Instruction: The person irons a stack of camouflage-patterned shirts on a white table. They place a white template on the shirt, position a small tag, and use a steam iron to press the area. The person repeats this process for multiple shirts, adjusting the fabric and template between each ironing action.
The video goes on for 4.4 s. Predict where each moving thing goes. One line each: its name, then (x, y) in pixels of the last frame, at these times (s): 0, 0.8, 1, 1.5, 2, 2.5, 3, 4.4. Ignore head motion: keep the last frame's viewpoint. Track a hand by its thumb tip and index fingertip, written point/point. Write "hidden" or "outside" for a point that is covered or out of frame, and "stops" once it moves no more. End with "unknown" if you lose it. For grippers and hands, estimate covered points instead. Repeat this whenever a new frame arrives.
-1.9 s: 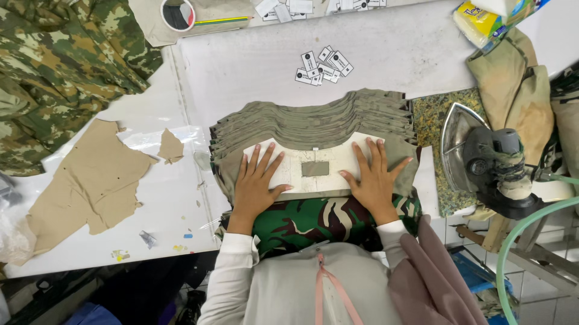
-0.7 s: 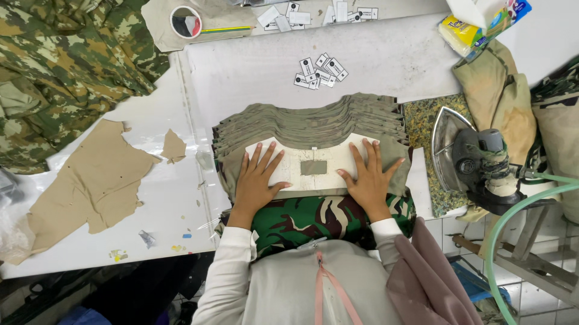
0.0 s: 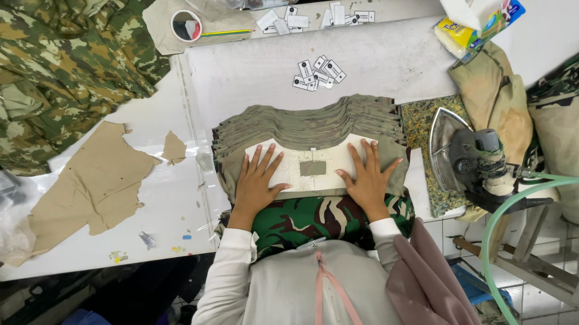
steam iron with green hose: (470, 162) (470, 162) (470, 162) (470, 162) (470, 162) (470, 162) (470, 162) (323, 173)
left hand: (291, 187)/(283, 154) (290, 186)/(283, 154) (290, 187)/(282, 153) (290, 187)/(298, 159) (291, 188)/(304, 170) (291, 187)/(303, 169) (291, 188)/(304, 170) (272, 168)/(250, 153)
right hand: (337, 169)/(349, 145) (310, 89)/(320, 81) (301, 77)/(309, 70) (314, 164)/(314, 162) (315, 166)/(325, 161) (313, 168)/(327, 160) (361, 149)/(373, 140) (306, 169)/(314, 151)

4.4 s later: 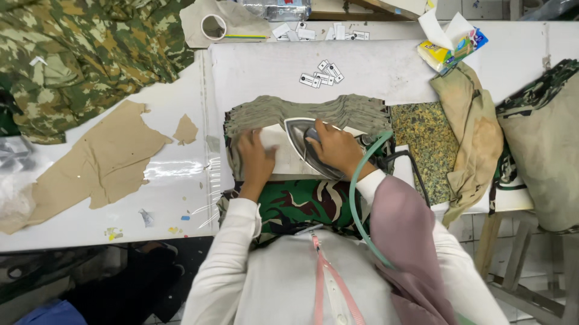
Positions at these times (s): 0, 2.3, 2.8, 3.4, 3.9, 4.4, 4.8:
steam iron with green hose: (324, 149) (446, 147) stops
camouflage shirt panel: (303, 204) (303, 204) (313, 199) (329, 172) (317, 149) (315, 150) (309, 155)
left hand: (278, 146)/(259, 130) (290, 221)/(290, 209) (305, 222)/(303, 209) (262, 181)/(261, 174) (275, 124)/(273, 107) (303, 145)/(298, 126) (263, 130)/(264, 112)
right hand: (309, 141)/(317, 126) outside (376, 213)/(379, 209) (416, 157)/(410, 157) (355, 128)/(360, 123) (346, 134)/(347, 121) (343, 141)/(348, 119)

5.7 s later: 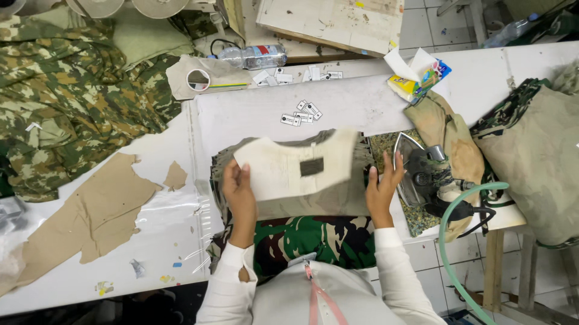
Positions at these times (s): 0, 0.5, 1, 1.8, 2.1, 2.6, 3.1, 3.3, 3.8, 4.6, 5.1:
white neckline template with window: (303, 168) (298, 193) (297, 192) stops
left hand: (245, 166)/(244, 159) (243, 181)/(237, 168) (245, 177)/(235, 178) (290, 203)/(276, 176) (286, 204)/(271, 175) (285, 206)/(271, 175) (284, 206)/(272, 175) (284, 205)/(272, 174) (284, 206)/(272, 174) (282, 207)/(278, 175) (281, 205)/(281, 176)
right hand: (371, 168)/(380, 153) (321, 191)/(323, 171) (352, 173)/(361, 162) (327, 187)/(324, 171) (321, 188)/(320, 170) (317, 190)/(320, 170) (317, 189)/(320, 170) (317, 188)/(320, 169) (317, 189)/(321, 170) (313, 166)/(314, 156) (288, 124)/(293, 114)

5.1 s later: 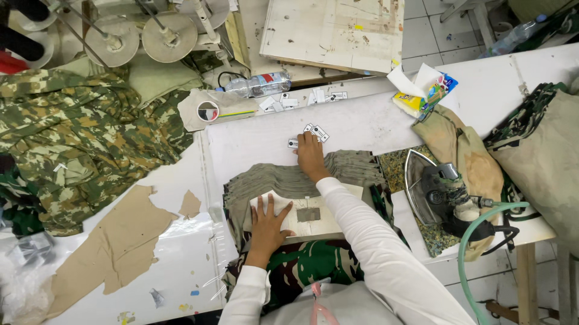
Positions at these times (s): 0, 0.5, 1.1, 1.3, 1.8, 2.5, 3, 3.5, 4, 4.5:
small white tag: hidden (305, 144) (334, 158) (334, 176) (345, 242) (342, 239) (338, 241) stops
right hand: (296, 150)/(300, 140) (309, 150)/(311, 140) (337, 159)/(337, 157) (337, 175)/(337, 171) (348, 241)/(348, 237) (350, 237)/(348, 239) (344, 240)/(343, 239) (342, 241)/(344, 240) (343, 239)/(343, 238) (343, 240)/(345, 231)

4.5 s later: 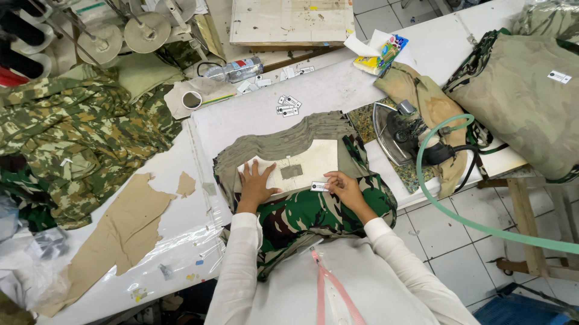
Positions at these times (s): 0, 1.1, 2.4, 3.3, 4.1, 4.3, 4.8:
white neckline template with window: (291, 172) (291, 172) (291, 172) (291, 172) (291, 172) (291, 172) (240, 134)
steam iron with green hose: (404, 134) (404, 134) (404, 134) (313, 163) (310, 164) (331, 157) (339, 156)
small white tag: (319, 187) (293, 171) stops
left hand: (281, 190)/(274, 165) (281, 190)/(284, 170) (282, 189)/(285, 173) (281, 189)/(284, 174) (278, 185)/(266, 162) (265, 182)/(244, 165) (218, 166)/(188, 161)
right hand: (326, 185)/(327, 178) (300, 171)/(305, 164) (322, 152)/(326, 143) (320, 166)/(311, 149) (301, 162)/(308, 149) (320, 146)/(332, 137) (345, 154)/(358, 145)

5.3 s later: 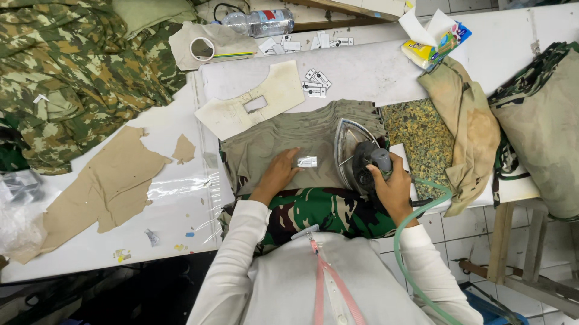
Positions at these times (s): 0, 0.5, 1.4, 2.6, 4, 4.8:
steam iron with green hose: (364, 161) (335, 165) (438, 156) stops
camouflage shirt panel: (312, 210) (312, 210) (312, 210) (323, 212) (309, 156) (314, 160)
left hand: (303, 168)/(299, 147) (283, 161)/(275, 142) (271, 246)/(277, 234) (316, 211)/(316, 207) (334, 166)/(328, 145) (312, 171)/(314, 150)
right hand: (370, 166)/(388, 155) (328, 178)/(337, 158) (436, 139)/(453, 135) (376, 210)/(365, 200) (359, 132)/(359, 128) (349, 147)/(350, 139)

